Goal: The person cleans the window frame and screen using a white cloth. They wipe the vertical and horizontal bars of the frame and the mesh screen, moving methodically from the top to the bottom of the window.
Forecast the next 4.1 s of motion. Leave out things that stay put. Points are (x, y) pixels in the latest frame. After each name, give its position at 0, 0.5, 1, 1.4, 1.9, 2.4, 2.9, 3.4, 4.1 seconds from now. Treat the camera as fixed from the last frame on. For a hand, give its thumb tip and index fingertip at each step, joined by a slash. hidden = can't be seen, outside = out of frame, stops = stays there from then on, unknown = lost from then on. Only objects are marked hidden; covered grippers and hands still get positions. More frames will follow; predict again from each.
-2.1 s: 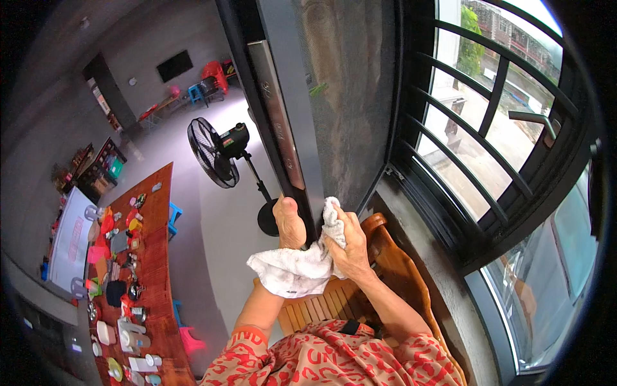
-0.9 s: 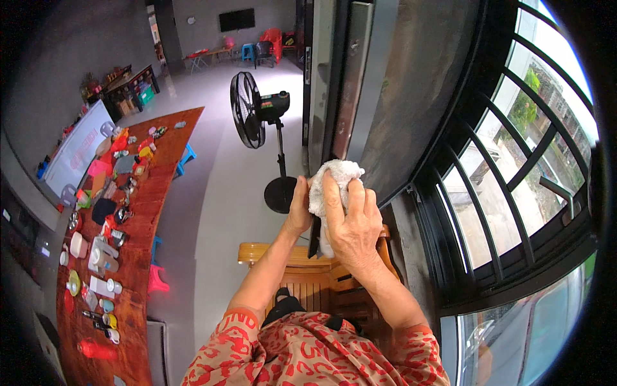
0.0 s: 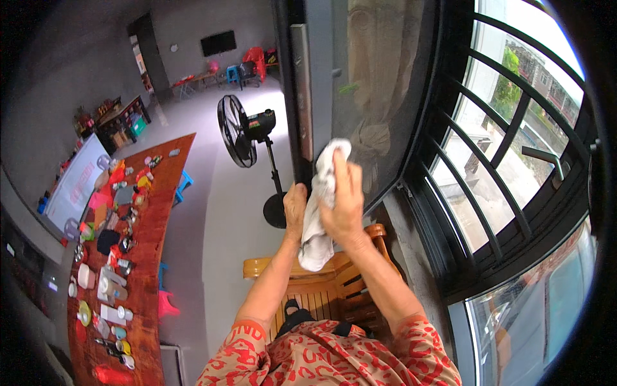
white cloth: (321, 198) (304, 173) (286, 193) (278, 167) (268, 127) (278, 155) (272, 152) (273, 154) (277, 138)
gray-framed mesh window screen: (368, 101) (341, 97) (337, 101) (336, 98) (339, 85) (350, 96) (354, 87) (354, 69) (358, 57)
left hand: (298, 183)/(304, 196) (268, 171)/(278, 186) (253, 148)/(276, 146) (254, 145)/(281, 148) (256, 140)/(278, 139) (259, 149)/(276, 160) (261, 157)/(279, 155) (272, 177)/(282, 178) (274, 176)/(283, 181)
right hand: (328, 189)/(338, 154) (306, 193)/(312, 161) (294, 209)/(286, 181) (281, 182)/(274, 164) (271, 142)/(269, 118) (281, 170)/(275, 147) (282, 170)/(266, 152) (282, 165)/(270, 148) (287, 154)/(271, 137)

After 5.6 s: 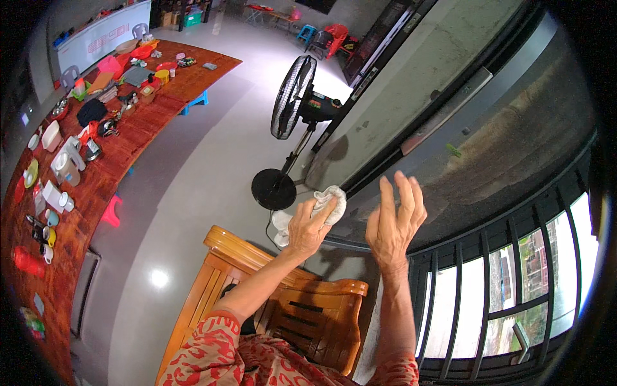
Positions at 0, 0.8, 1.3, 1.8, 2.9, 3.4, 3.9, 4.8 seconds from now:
white cloth: (326, 205) (329, 190) (330, 186) (309, 219) (333, 198) (333, 203) (319, 214) (334, 248)
gray-framed mesh window screen: (487, 164) (479, 158) (474, 160) (466, 166) (464, 166) (462, 165) (462, 165) (463, 173)
left hand: (331, 221)/(338, 197) (334, 212)/(336, 186) (337, 201)/(333, 180) (311, 216)/(310, 206) (337, 218)/(333, 197) (339, 222)/(334, 200) (333, 225)/(322, 209) (320, 232)/(329, 225)
right hand: (387, 207)/(386, 181) (383, 187)/(378, 159) (382, 187)/(377, 161) (385, 186)/(378, 160) (386, 184)/(378, 153) (385, 183)/(377, 152) (383, 183)/(377, 151) (329, 253)/(346, 216)

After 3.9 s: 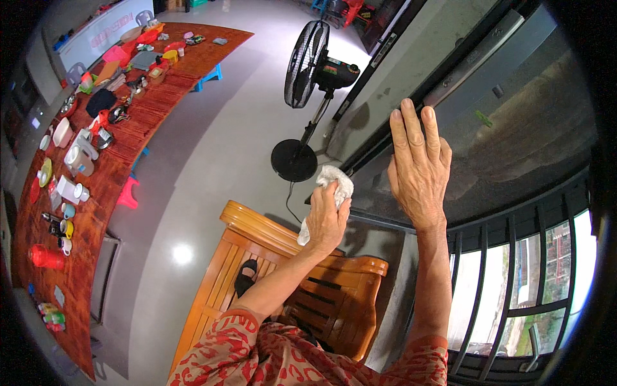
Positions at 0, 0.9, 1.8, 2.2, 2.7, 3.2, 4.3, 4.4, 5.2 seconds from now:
white cloth: (334, 187) (348, 228) (355, 187) (385, 164) (347, 195) (349, 194) (349, 209) (352, 209) (356, 190)
gray-framed mesh window screen: (496, 137) (497, 146) (470, 153) (473, 149) (466, 154) (464, 154) (463, 170) (463, 170) (446, 167)
left hand: (349, 201)/(337, 182) (332, 208)/(344, 200) (331, 167)/(340, 171) (332, 168)/(339, 173) (331, 167)/(338, 172) (330, 166)/(337, 172) (325, 188)/(330, 186) (324, 188)/(329, 187) (320, 182)/(324, 192)
right hand: (405, 153)/(396, 114) (342, 234)/(362, 191) (336, 194)/(341, 177) (362, 169)/(365, 152) (330, 204)/(333, 188) (335, 203)/(337, 188) (341, 216)/(343, 199) (342, 216)/(345, 201) (338, 195)/(337, 187)

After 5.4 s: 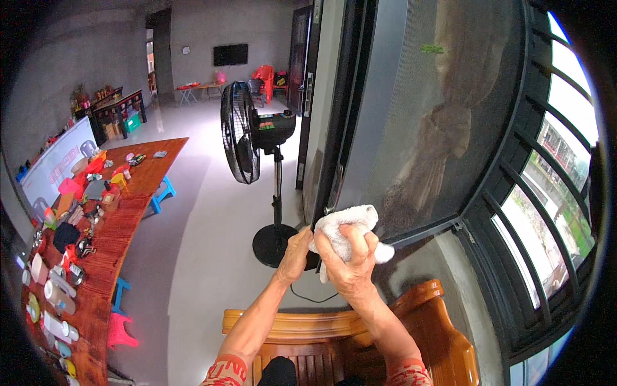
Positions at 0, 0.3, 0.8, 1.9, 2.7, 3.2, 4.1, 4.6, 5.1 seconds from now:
white cloth: (347, 228) (342, 233) (345, 221) (335, 250) (317, 268) (333, 255) (325, 233) (328, 243) (321, 278)
gray-framed mesh window screen: (432, 121) (425, 136) (423, 142) (411, 162) (409, 179) (411, 175) (398, 184) (395, 193) (399, 196)
left hand: (309, 227)/(325, 230) (310, 228)/(328, 229) (306, 224)/(332, 216) (304, 223)/(333, 221) (282, 221)/(331, 225) (310, 237)/(331, 229) (298, 231)/(315, 222) (280, 228)/(330, 228) (282, 224)/(333, 229)
right hand: (328, 248)/(318, 239) (331, 256)/(317, 245) (332, 244)/(320, 232) (326, 272)/(314, 259) (311, 283)/(311, 271) (323, 265)/(326, 253) (310, 259)/(304, 245) (321, 266)/(317, 251) (318, 298)/(310, 288)

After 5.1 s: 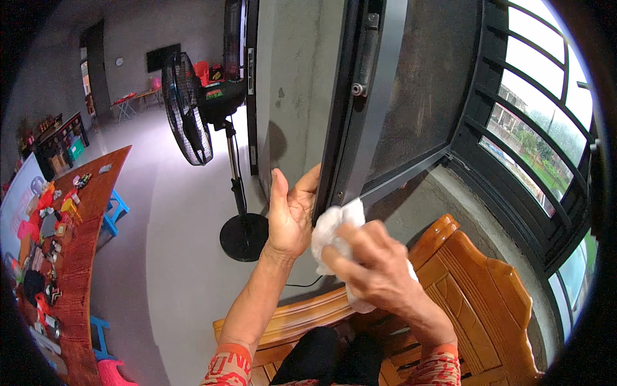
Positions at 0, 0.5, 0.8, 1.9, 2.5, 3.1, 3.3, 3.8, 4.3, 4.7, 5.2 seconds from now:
white cloth: (339, 232) (337, 218) (347, 172) (376, 95) (392, 102) (370, 161) (360, 149) (348, 177) (353, 158) (352, 178) (356, 167)
gray-framed mesh window screen: (415, 92) (414, 92) (420, 71) (435, 14) (437, 9) (431, 40) (428, 45) (431, 49) (430, 45) (427, 50) (431, 43)
left hand: (263, 169)/(336, 160) (276, 171)/(329, 163) (316, 180)/(330, 161) (328, 181)/(340, 163) (330, 181)/(342, 162) (324, 180)/(338, 163) stops
right hand: (342, 263)/(330, 250) (339, 245)/(322, 229) (346, 194)/(337, 164) (385, 125)/(355, 75) (397, 129)/(382, 79) (368, 175)/(368, 143) (362, 192)/(348, 165) (357, 217)/(343, 198) (340, 174)/(353, 159) (341, 199)/(344, 166) (347, 183)/(352, 142)

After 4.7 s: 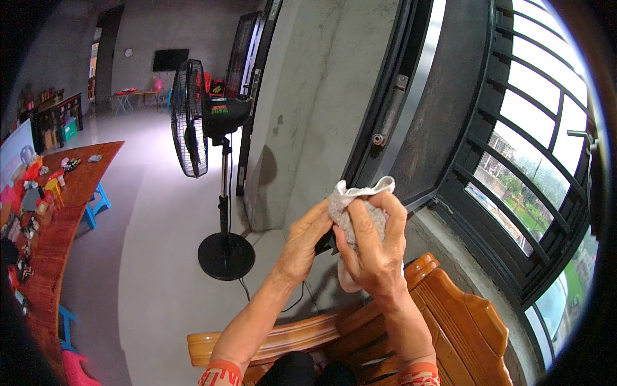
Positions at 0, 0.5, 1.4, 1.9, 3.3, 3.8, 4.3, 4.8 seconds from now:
white cloth: (357, 212) (362, 203) (323, 252) (332, 248) (341, 251) (372, 238) (328, 259) (379, 239)
gray-framed mesh window screen: (436, 106) (441, 101) (422, 135) (415, 138) (395, 147) (389, 153) (387, 150) (385, 145)
left hand: (328, 211)/(339, 195) (328, 212)/(341, 198) (283, 202)/(335, 200) (299, 208)/(336, 204) (307, 228)/(312, 215) (319, 239)/(316, 217) (315, 237)/(311, 214) (316, 238)/(310, 211)
right hand: (343, 230)/(353, 202) (351, 217)/(363, 181) (322, 276)/(315, 252) (327, 269)/(324, 247) (333, 257)/(348, 235) (372, 236)/(385, 214) (316, 261)/(339, 244) (384, 226)/(395, 207)

